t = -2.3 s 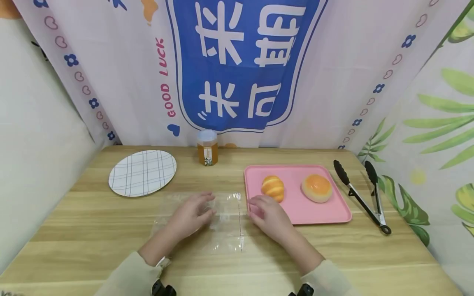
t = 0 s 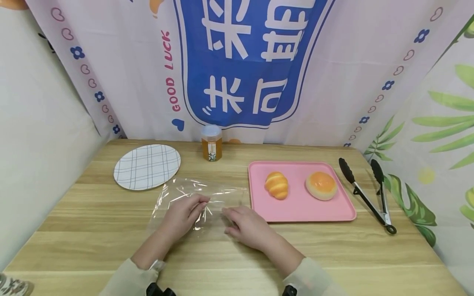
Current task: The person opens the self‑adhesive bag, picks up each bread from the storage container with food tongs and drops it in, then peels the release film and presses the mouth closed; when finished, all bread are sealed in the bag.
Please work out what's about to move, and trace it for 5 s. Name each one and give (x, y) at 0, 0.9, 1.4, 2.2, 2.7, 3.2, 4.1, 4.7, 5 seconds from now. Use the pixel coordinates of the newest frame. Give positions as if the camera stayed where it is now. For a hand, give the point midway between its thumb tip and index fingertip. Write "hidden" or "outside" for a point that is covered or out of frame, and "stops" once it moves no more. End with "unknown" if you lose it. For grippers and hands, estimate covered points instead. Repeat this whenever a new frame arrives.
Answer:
round bun: (321, 186) (321, 186) (321, 186) (321, 186) (321, 186) (321, 186) (320, 184) (301, 182) (271, 190)
black and steel food tongs: (372, 197) (372, 197) (372, 197) (368, 191) (368, 191) (359, 192) (342, 202) (328, 198) (302, 203)
left hand: (202, 202) (200, 200) (199, 197) stops
right hand: (217, 219) (220, 213) (260, 197) (364, 188) (366, 190) (354, 197) (343, 207) (328, 203) (303, 207)

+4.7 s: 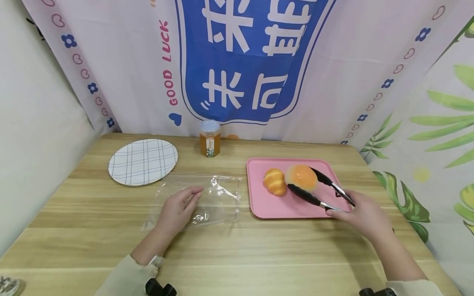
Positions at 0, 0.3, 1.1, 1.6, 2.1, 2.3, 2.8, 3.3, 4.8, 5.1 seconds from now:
clear plastic self-adhesive bag: (195, 201) (194, 201) (197, 202) (196, 200) (197, 200) (197, 201) (197, 201) (197, 201) (204, 204) (203, 206)
round bun: (301, 179) (271, 187) (232, 203) (232, 200) (222, 202) (216, 204) (205, 203) (206, 204) (185, 200) (181, 204)
black and steel food tongs: (328, 196) (302, 201) (267, 204) (265, 201) (255, 203) (249, 203) (236, 204) (234, 205) (228, 205) (223, 206)
left hand: (196, 192) (196, 192) (198, 194) (194, 192) (196, 194) (198, 195) (199, 196) (204, 196) (209, 200) (210, 200)
right hand: (327, 200) (302, 204) (264, 206) (262, 203) (254, 204) (247, 204) (233, 206) (232, 207) (224, 210) (219, 211)

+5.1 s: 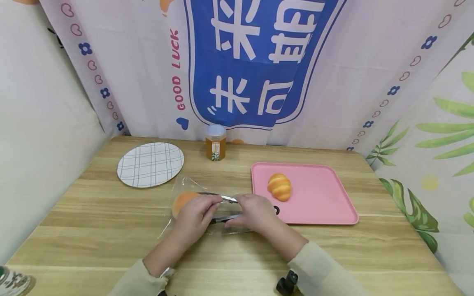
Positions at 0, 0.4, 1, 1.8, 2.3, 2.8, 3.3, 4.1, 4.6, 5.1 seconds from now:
croissant: (279, 187) (279, 187) (279, 187) (279, 187) (279, 187) (278, 186) (252, 205) (227, 204) (221, 204) (222, 203)
black and steel food tongs: (227, 209) (228, 210) (253, 206) (301, 199) (317, 197) (317, 197) (298, 207) (267, 206) (259, 208) (276, 206)
left hand: (215, 203) (211, 201) (209, 198) stops
right hand: (224, 214) (224, 212) (249, 209) (296, 201) (314, 200) (315, 202) (296, 209) (266, 207) (258, 211) (271, 209)

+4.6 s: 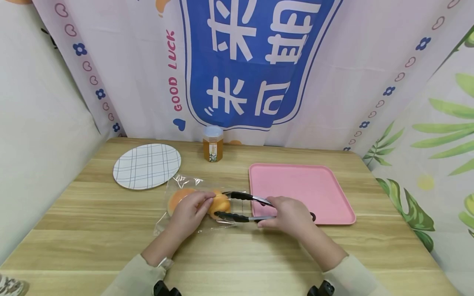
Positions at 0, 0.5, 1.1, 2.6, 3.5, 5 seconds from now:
round bun: (181, 201) (181, 201) (181, 201) (181, 201) (181, 201) (196, 210)
black and steel food tongs: (256, 209) (273, 207) (349, 195) (370, 197) (372, 202) (372, 202)
left hand: (208, 199) (207, 199) (207, 198) (208, 198) (208, 194) (221, 179)
right hand: (255, 212) (269, 210) (342, 197) (350, 183) (232, 221) (226, 219)

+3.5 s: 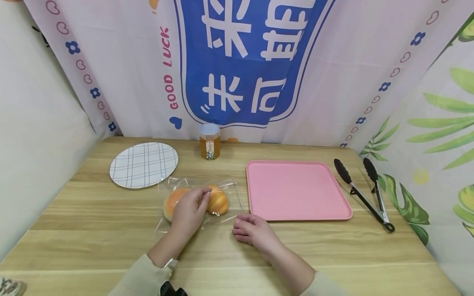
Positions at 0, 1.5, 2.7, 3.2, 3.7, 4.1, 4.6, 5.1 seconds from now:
clear plastic self-adhesive bag: (201, 205) (205, 202) (224, 175) (225, 190) (227, 187) (227, 187) (223, 190) (223, 192)
round bun: (177, 202) (193, 208) (218, 197) (221, 203) stops
croissant: (216, 201) (215, 200) (227, 178) (229, 181) (232, 184) (234, 182) (222, 183) (222, 187)
left hand: (205, 192) (218, 176) (194, 157) (186, 166) (187, 171) (191, 167) (198, 167) (202, 171)
right hand: (230, 219) (223, 216) (248, 164) (252, 169) (257, 168) (261, 162) (202, 164) (198, 167)

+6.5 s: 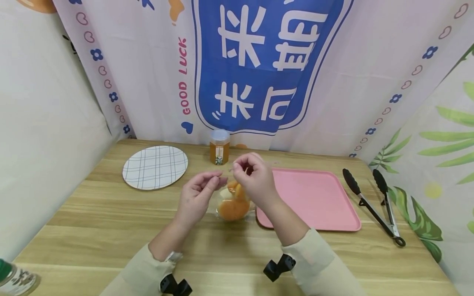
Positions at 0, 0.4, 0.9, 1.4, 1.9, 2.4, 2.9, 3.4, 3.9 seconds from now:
thin clear release film strip: (230, 171) (249, 165) (273, 160) (291, 160) (307, 164) (316, 169) (342, 187) (347, 229) hidden
left hand: (213, 176) (211, 174) (208, 171) (203, 169) stops
right hand: (229, 167) (254, 159) (288, 154) (314, 155) (338, 162) (350, 166) (352, 182) (358, 224) (364, 238)

